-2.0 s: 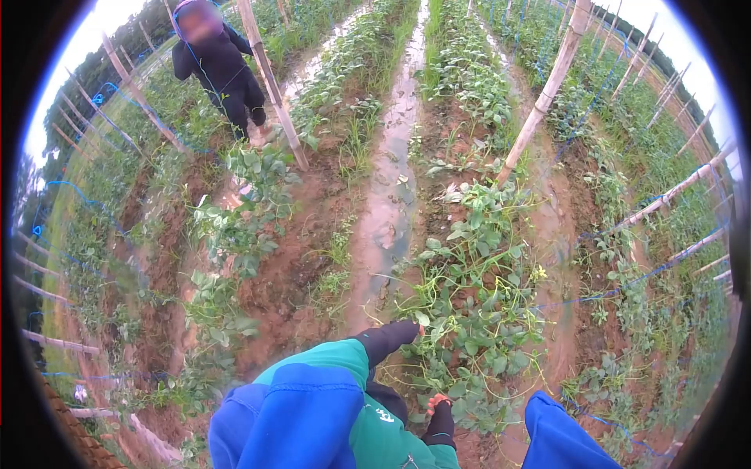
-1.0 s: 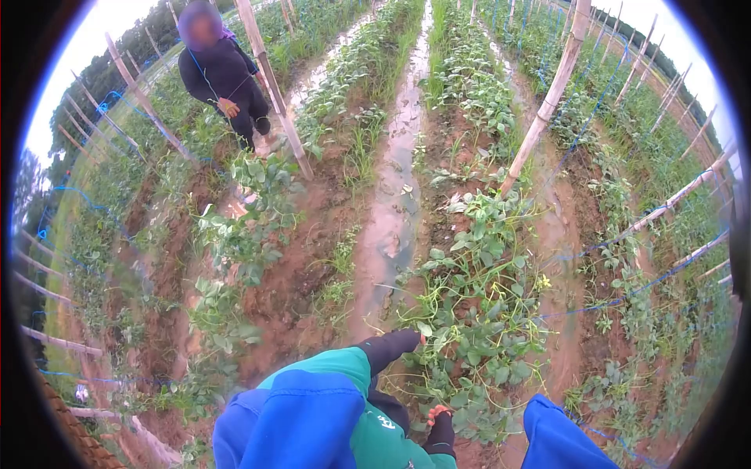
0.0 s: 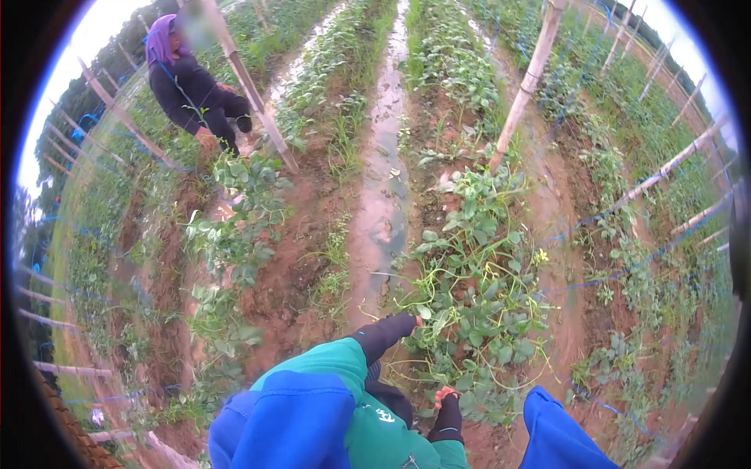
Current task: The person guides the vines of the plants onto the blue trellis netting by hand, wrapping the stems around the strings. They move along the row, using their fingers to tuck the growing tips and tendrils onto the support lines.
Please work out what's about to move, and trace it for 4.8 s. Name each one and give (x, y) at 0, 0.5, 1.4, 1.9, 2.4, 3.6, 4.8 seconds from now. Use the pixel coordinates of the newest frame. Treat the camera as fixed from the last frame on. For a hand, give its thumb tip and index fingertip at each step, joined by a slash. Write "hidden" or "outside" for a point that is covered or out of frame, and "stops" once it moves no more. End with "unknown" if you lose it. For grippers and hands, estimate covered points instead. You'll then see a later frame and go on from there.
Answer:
slender leafy bean vine: (490, 381) (490, 381) (490, 381) (490, 381) (490, 381) (490, 381) (501, 413)
bushy bean vine with long tendrils: (475, 311) (475, 311) (495, 321) (499, 318) (514, 314) (492, 311) (498, 320)
left hand: (413, 329)/(420, 324) (393, 307)/(401, 304) (456, 308)/(455, 308) (454, 309)/(453, 308) (468, 310)/(462, 307) (426, 275)/(426, 277) (447, 326)/(450, 320)
right hand: (445, 388)/(444, 386) (442, 380)/(442, 377) (424, 333)/(424, 329) (449, 354)/(454, 352) (462, 382)/(463, 379) (430, 367)/(433, 370) (464, 441)/(466, 443)

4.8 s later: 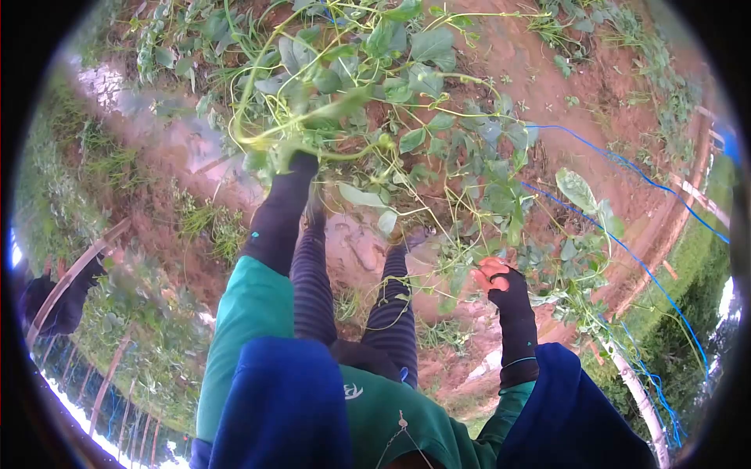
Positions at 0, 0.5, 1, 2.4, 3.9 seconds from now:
slender leafy bean vine: (490, 205) (489, 204) (466, 262) (490, 358) (541, 376)
bushy bean vine with long tendrils: (346, 76) (342, 96) outside stops
left hand: (314, 147)/(311, 135) (377, 216)/(376, 215) (394, 377)/(416, 352) (254, 410)/(281, 401) (595, 454)/(611, 435)
right hand: (478, 273)/(484, 272) (471, 278)/(476, 276) (459, 295)/(462, 288) (548, 406)/(528, 378) (566, 373)/(575, 370)

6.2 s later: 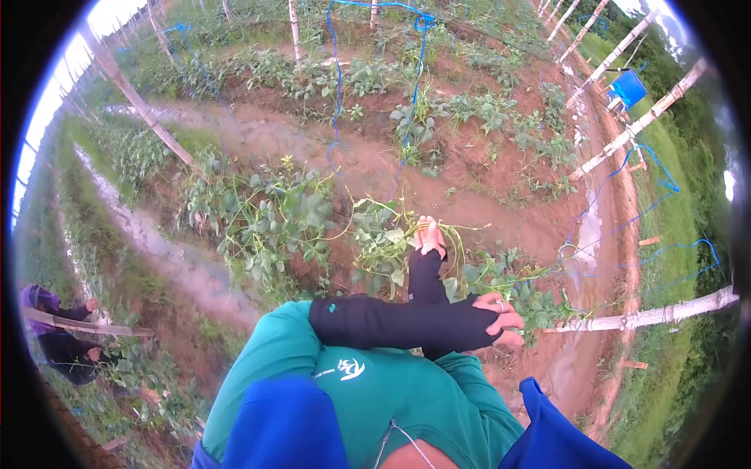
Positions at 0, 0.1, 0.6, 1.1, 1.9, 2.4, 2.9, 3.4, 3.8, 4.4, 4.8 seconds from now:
slender leafy bean vine: (387, 240) (388, 226) (368, 228) (372, 234) (374, 251) (383, 253) (390, 246) (381, 227) (367, 228) (383, 236) (371, 240)
blue trellis string: (414, 100) (414, 100) (408, 110) (403, 130) (407, 115) (413, 106) (415, 95) (410, 79) (408, 82) (417, 99) (417, 105)
left hand: (495, 331)/(510, 330) (476, 299)/(497, 296) (351, 195)/(357, 192) (372, 222)/(376, 215) (383, 212)/(385, 202) (441, 193)/(436, 190) (460, 187)/(467, 176) (383, 118)/(387, 114) (383, 133)/(369, 120) (396, 165)/(393, 147) (394, 185)/(397, 178)
right hand: (435, 226)/(426, 220) (429, 194)/(421, 191) (370, 196)/(364, 202) (395, 212)/(393, 208) (392, 225)/(389, 218) (407, 221)/(413, 208) (425, 200)/(432, 186) (411, 132)/(404, 129) (382, 145)/(376, 147) (427, 148)/(438, 137) (449, 137)/(456, 120)

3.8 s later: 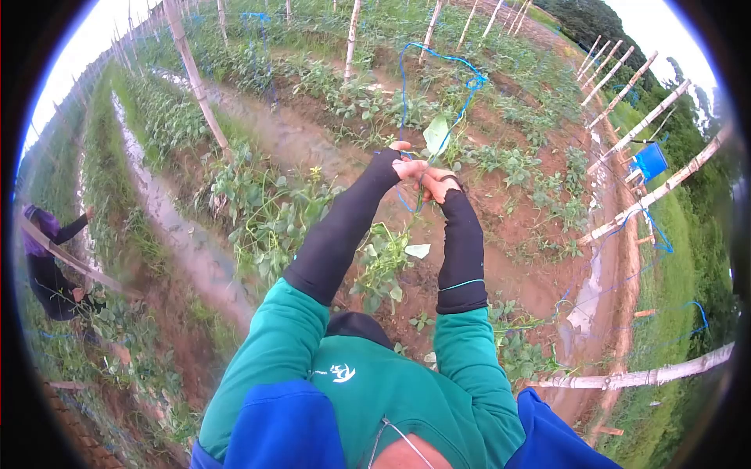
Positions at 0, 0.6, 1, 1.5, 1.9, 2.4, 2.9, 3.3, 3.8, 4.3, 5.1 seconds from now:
slender leafy bean vine: (390, 244) (403, 253) (392, 254) (386, 253) (398, 247) (386, 284) (391, 259) (391, 261) (402, 263) (401, 261) (377, 247)
blue trellis string: (455, 123) (459, 139) (460, 144) (453, 148) (451, 139) (439, 161) (455, 156) (457, 155) (455, 162) (446, 162) (464, 123)
left hand: (423, 163)/(412, 149) (431, 192)/(430, 177) (425, 208)/(429, 204) (421, 208)/(419, 213) (414, 231)/(414, 221) (423, 250)/(433, 230) (284, 127)/(292, 80) (403, 179)/(402, 182) (416, 148)/(418, 150) (274, 182)/(271, 177) (354, 183)/(361, 180)
right hand: (419, 174)/(413, 175) (457, 185)/(468, 178) (478, 179)/(487, 165) (470, 191)/(467, 189) (484, 189)/(482, 175) (429, 238)/(420, 225) (421, 261)/(417, 252) (422, 262)/(416, 253) (420, 262)/(416, 252) (434, 259)/(434, 249) (446, 150)/(441, 147)

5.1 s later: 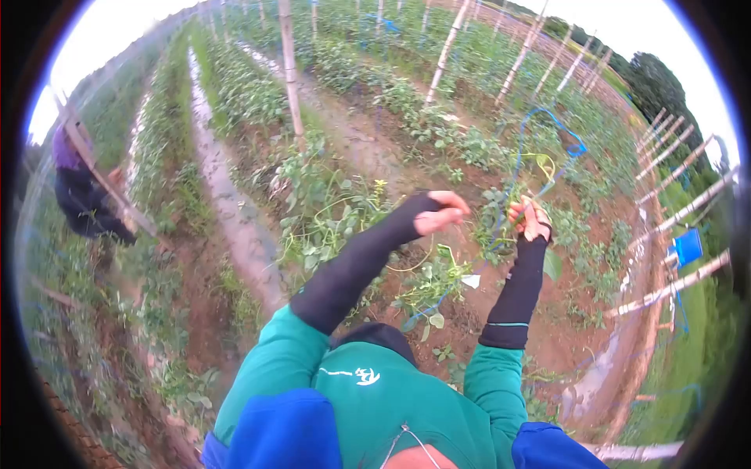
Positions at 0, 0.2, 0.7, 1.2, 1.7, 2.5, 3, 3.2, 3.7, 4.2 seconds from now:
slender leafy bean vine: (446, 272) (449, 281) (453, 281) (461, 288) (462, 290) (462, 286) (461, 276) stops
blue trellis string: (549, 182) (553, 189) (553, 194) (569, 170) (572, 164) (583, 152) (539, 120) (573, 156) (569, 162) (542, 210)
left hand: (458, 211)/(463, 209) (523, 206)/(511, 210) (523, 232)/(521, 234) (555, 221)/(559, 212) (565, 218)/(567, 209) (591, 211)/(600, 208) (580, 167)/(590, 163) (546, 184)/(555, 179) (541, 197)/(555, 179) (565, 155)/(568, 149)
right hand: (529, 202)/(524, 198) (517, 219)/(511, 219) (519, 231)/(511, 225) (543, 231)/(542, 233) (552, 214)/(551, 210) (562, 203)/(563, 192) (578, 198)/(574, 191) (578, 197)/(572, 189) (559, 190)/(549, 184) (562, 191)/(553, 184)

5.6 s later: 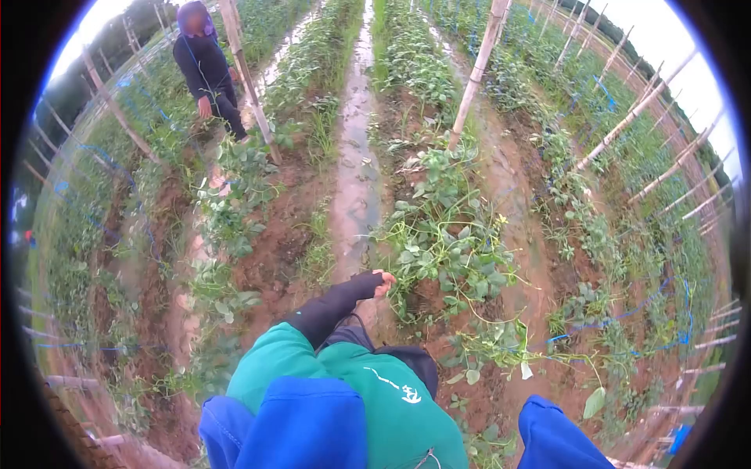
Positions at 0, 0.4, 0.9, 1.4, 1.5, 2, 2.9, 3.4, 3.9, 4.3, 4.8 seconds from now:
left hand: (383, 287)/(388, 283) (292, 280)/(293, 278) (316, 264)/(319, 262) (267, 269)/(268, 269) (271, 265)/(273, 264) (300, 255)/(304, 254) (409, 209)/(411, 211) (426, 243)/(430, 238) (436, 228)/(446, 225) (450, 224)/(451, 222) (460, 197)/(459, 200)
right hand: (465, 389)/(468, 386) (464, 359)/(465, 357) (445, 339)/(445, 339) (434, 333)/(434, 333) (432, 336)/(431, 336) (409, 367)/(408, 367) (459, 304)/(459, 304) (433, 282)/(433, 283) (469, 264)/(475, 265) (475, 231)/(479, 225) (481, 261)/(485, 253)

